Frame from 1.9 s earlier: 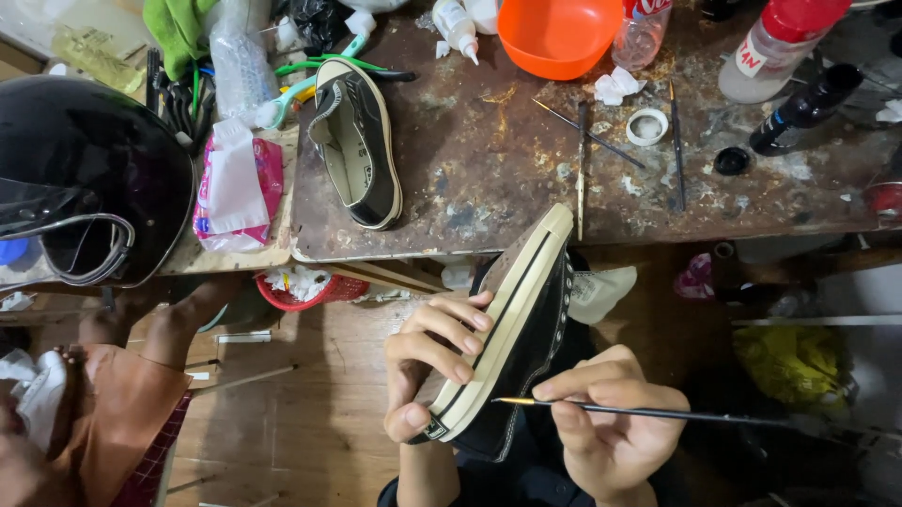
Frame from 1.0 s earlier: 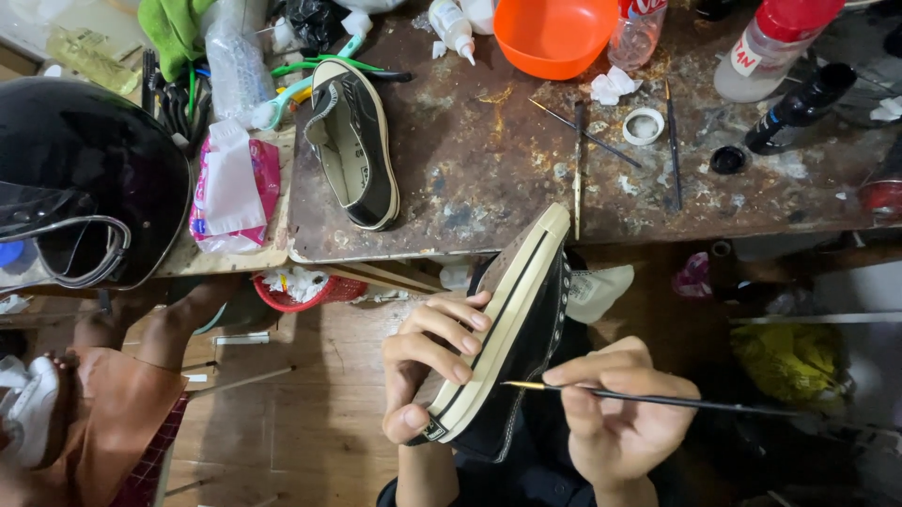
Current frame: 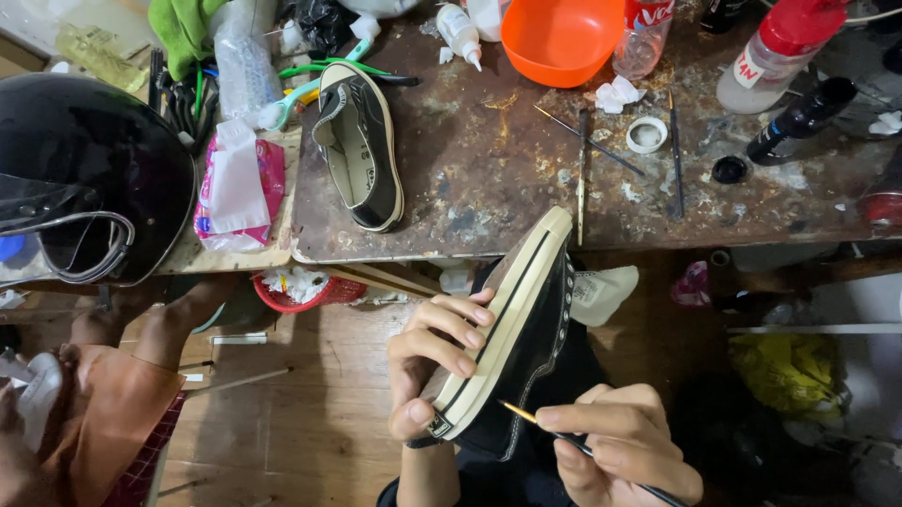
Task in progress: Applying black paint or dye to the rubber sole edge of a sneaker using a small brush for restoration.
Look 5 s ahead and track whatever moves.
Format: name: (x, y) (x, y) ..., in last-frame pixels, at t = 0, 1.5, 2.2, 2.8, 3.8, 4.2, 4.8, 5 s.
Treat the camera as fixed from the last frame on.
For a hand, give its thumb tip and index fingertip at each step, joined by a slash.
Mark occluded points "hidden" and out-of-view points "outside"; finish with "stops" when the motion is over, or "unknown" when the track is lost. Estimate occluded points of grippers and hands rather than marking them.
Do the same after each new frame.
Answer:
black low-top sneaker with cream sole: (509, 335) (509, 335) (508, 335) (508, 334) (508, 333) (507, 336) (435, 321) (434, 325)
thin black paintbrush with gold ferrule: (606, 458) (591, 462) (602, 455) (563, 473) (607, 460) (645, 411) (759, 348) (754, 326)
left hand: (425, 407)/(470, 372) (424, 408)/(469, 373) (425, 407)/(470, 372) (426, 407)/(470, 372) (425, 406)/(468, 372) (424, 407)/(469, 372) (360, 385)/(402, 349) (337, 383)/(378, 350)
right hand: (565, 439)/(603, 449) (556, 443)/(586, 443) (564, 435)/(597, 439) (547, 458)/(580, 472) (563, 440)/(599, 440) (579, 402)/(618, 394) (748, 330)/(753, 337) (761, 311)/(753, 322)

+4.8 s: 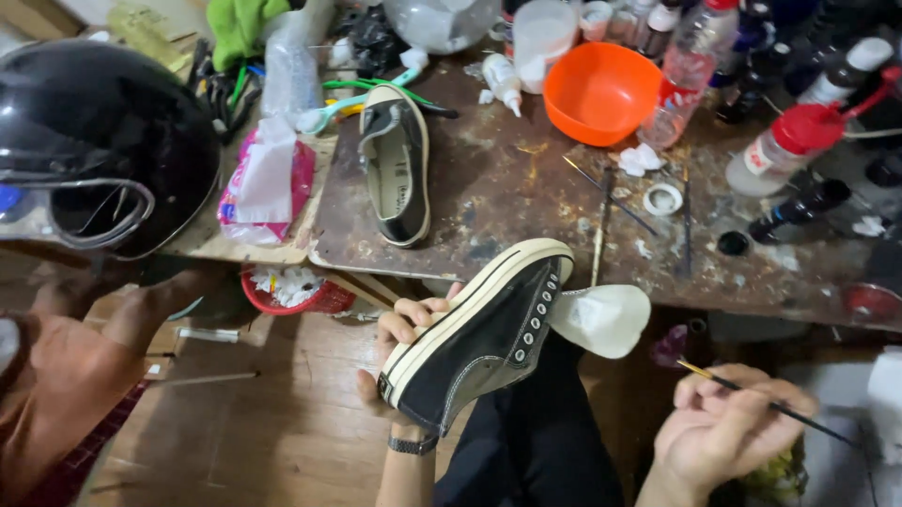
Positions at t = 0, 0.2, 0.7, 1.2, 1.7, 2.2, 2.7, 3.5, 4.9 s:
black low-top sneaker with cream sole: (479, 335) (473, 340) (463, 340) (444, 329) (458, 328) (486, 346) (500, 303) (502, 309) (518, 392)
thin black paintbrush with gold ferrule: (768, 403) (758, 385) (798, 377) (791, 383) (785, 394) (804, 387) (830, 317) (806, 260) (634, 425)
left hand: (401, 387)/(443, 358) (372, 382)/(414, 356) (377, 389)/(416, 342) (370, 344)/(414, 315) (407, 326)/(438, 327) (450, 355)/(472, 318) (466, 313)/(469, 272) (469, 311)/(469, 278) (496, 401)/(506, 347)
right hand: (760, 385)/(761, 392) (766, 371)/(757, 381) (789, 358)/(769, 346) (779, 362)/(766, 356) (779, 376)/(764, 370) (790, 362)/(774, 355) (811, 308)/(797, 299) (780, 252)/(772, 248) (581, 437)/(603, 415)

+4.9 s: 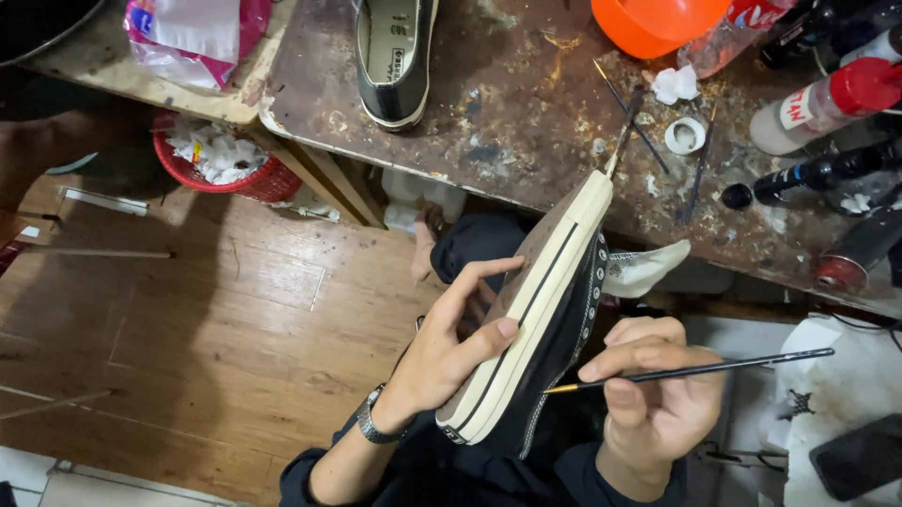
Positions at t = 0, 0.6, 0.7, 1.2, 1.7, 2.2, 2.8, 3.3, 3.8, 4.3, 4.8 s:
black low-top sneaker with cream sole: (536, 317) (535, 305) (535, 305) (537, 302) (536, 300) (531, 295) (538, 284) (539, 290) (545, 302) stops
thin black paintbrush with gold ferrule: (688, 370) (691, 373) (669, 375) (671, 375) (687, 370) (829, 246) (828, 223) (885, 292) (702, 374) (695, 368) (682, 374)
left hand: (513, 323)/(523, 265) (512, 316)/(517, 258) (512, 314)/(518, 257) (513, 312)/(518, 254) (510, 311)/(517, 254) (499, 302)/(502, 241) (502, 297)/(507, 235) (511, 307)/(511, 241) (519, 325)/(518, 258) stops
right hand: (619, 376)/(647, 354) (609, 378)/(643, 358) (592, 374)/(619, 360) (593, 370)/(620, 357) (618, 363)/(641, 349) (810, 235)/(820, 234) (803, 211)/(807, 212) (856, 271)/(864, 277) (626, 378)/(648, 362) (614, 371)/(644, 357) (600, 373)/(626, 364)

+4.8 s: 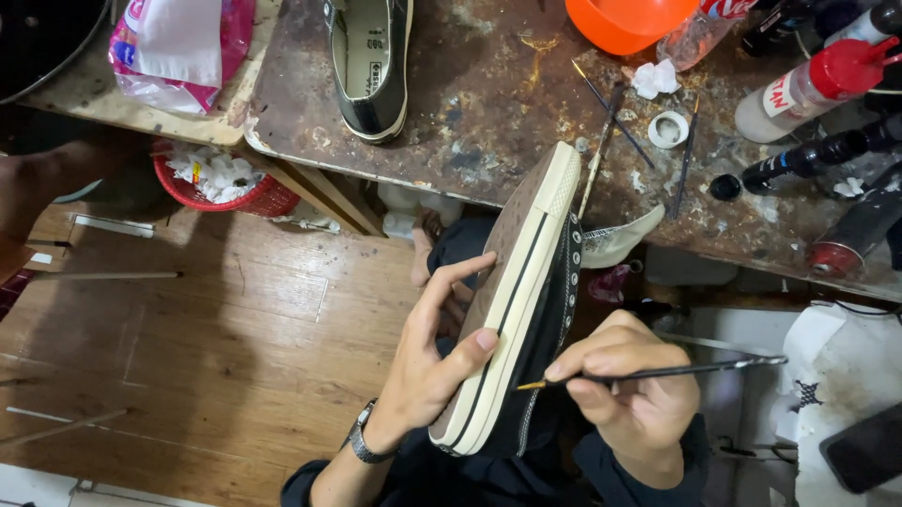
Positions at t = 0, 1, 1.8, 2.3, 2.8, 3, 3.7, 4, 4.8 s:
black low-top sneaker with cream sole: (517, 307) (516, 306) (516, 305) (506, 306) (510, 292) (520, 289) (517, 292) (519, 305) (514, 310)
thin black paintbrush with gold ferrule: (651, 373) (660, 362) (664, 392) (897, 318) (834, 202) (823, 196) (779, 303) (704, 359) (661, 372)
left hand: (491, 333)/(495, 263) (488, 329)/(492, 263) (490, 330)/(494, 260) (471, 331)/(475, 258) (469, 318)/(471, 246) (479, 314)/(481, 244) (493, 319)/(492, 249) (493, 331)/(493, 259) (488, 338)/(492, 264)
right hand: (571, 376)/(596, 365) (582, 363)/(607, 352) (573, 398)/(589, 385) (826, 286)/(859, 304) (801, 193)/(814, 192) (791, 190)/(803, 185) (782, 293)/(798, 288) (627, 362)/(647, 342) (581, 373)/(602, 359)

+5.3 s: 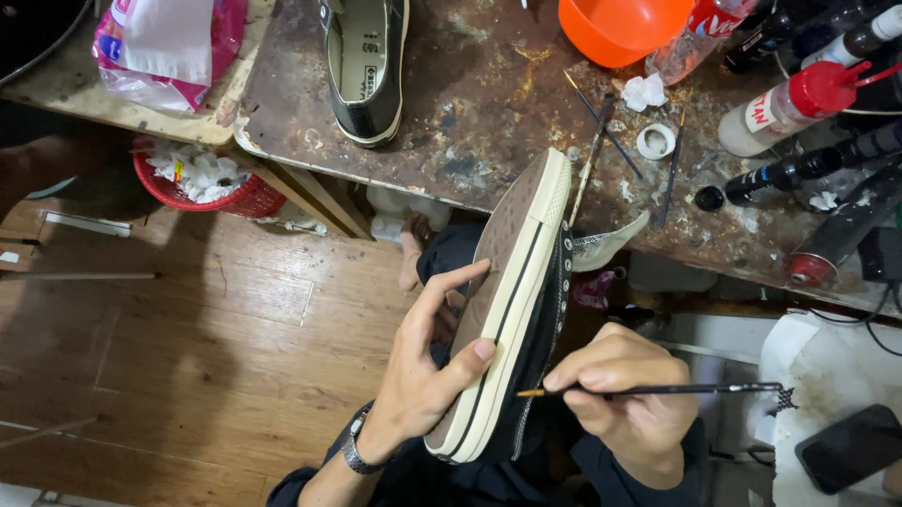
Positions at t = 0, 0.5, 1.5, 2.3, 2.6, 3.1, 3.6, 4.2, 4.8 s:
thin black paintbrush with gold ferrule: (648, 389) (651, 389) (685, 363) (662, 389) (678, 392) (685, 378) (678, 375) (671, 392) (618, 384)
left hand: (490, 341)/(489, 270) (488, 342)/(487, 269) (488, 342)/(489, 270) (490, 339)/(491, 268) (492, 339)/(491, 266) (492, 340)/(492, 268) (493, 341)/(491, 268) (492, 340)/(491, 269) (472, 337)/(484, 267)
right hand: (567, 388)/(595, 376) (570, 390)/(599, 376) (598, 357)/(617, 349) (579, 385)/(600, 374) (592, 385)/(614, 374) (595, 357)/(625, 351) (593, 355)/(624, 349) (583, 377)/(611, 367) (590, 377)/(614, 376)

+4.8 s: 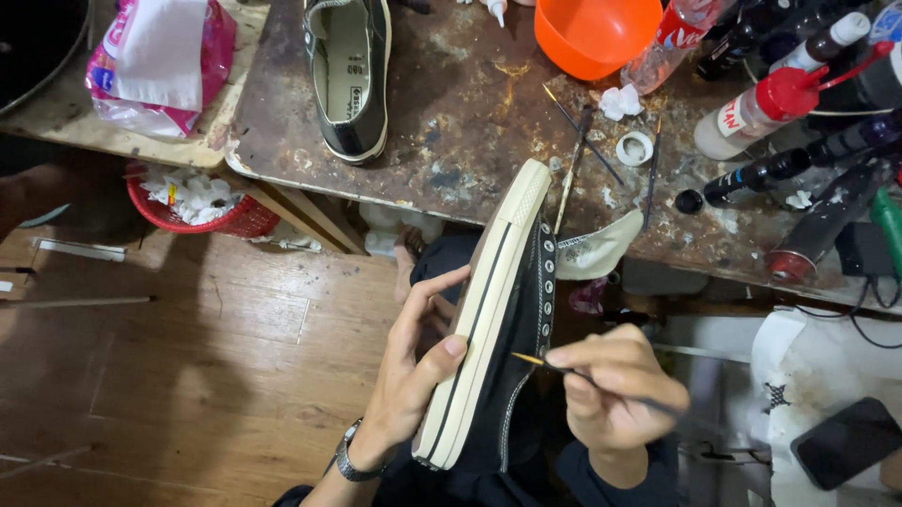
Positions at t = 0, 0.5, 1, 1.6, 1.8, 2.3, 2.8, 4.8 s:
black low-top sneaker with cream sole: (496, 321) (490, 316) (475, 262) (431, 289) (419, 300) (406, 318) (401, 322) hidden
thin black paintbrush with gold ferrule: (599, 382) (681, 387) (857, 423) (810, 429) (752, 433) (661, 440) (632, 408) (784, 251)
left hand: (456, 342)/(468, 274) (445, 325)/(464, 268) (490, 338)/(490, 284) (488, 339)/(473, 279) (490, 349)/(474, 294) (490, 353)/(483, 312) (494, 348)/(480, 300) unknown
right hand: (572, 376)/(595, 374) (648, 360)/(682, 373) (830, 400)/(837, 397) (829, 420)/(795, 418) (735, 406)/(728, 403) (653, 416)/(626, 393) (625, 389)/(595, 367) (765, 234)/(752, 230)

